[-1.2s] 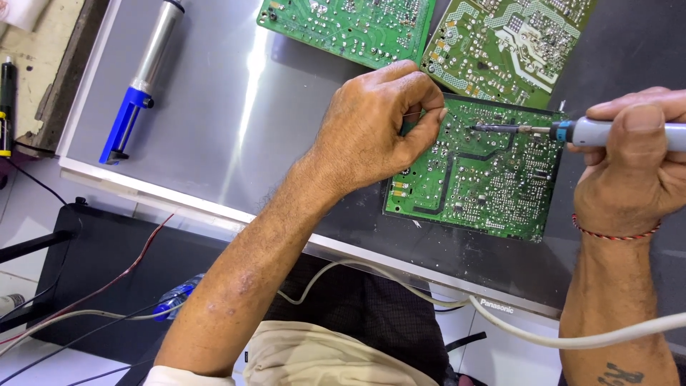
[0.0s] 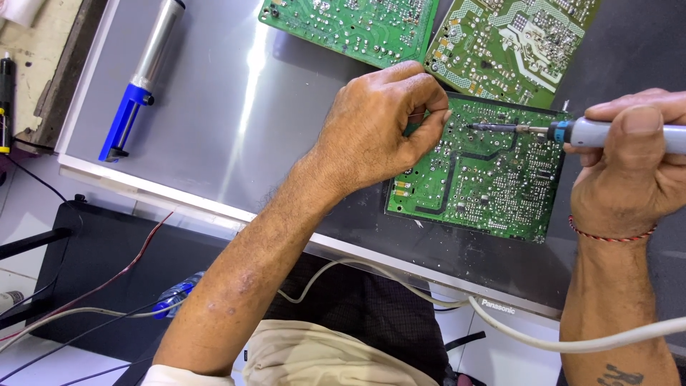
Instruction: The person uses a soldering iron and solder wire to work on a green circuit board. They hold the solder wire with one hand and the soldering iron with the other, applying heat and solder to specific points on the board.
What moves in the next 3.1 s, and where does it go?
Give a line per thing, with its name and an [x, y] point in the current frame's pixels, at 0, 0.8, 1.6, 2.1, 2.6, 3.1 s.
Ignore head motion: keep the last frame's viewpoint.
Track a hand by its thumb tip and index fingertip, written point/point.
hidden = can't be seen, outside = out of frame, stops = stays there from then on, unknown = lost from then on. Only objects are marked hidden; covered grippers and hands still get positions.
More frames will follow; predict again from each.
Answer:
grey-handled soldering iron: [585, 133] [585, 132] [588, 129] [577, 126] [576, 127] [566, 111]
right hand: [642, 111]/[610, 124] [643, 111]/[603, 123] [651, 111]/[607, 124] [632, 110]/[601, 119] [629, 110]/[598, 117] [607, 86]/[587, 92]

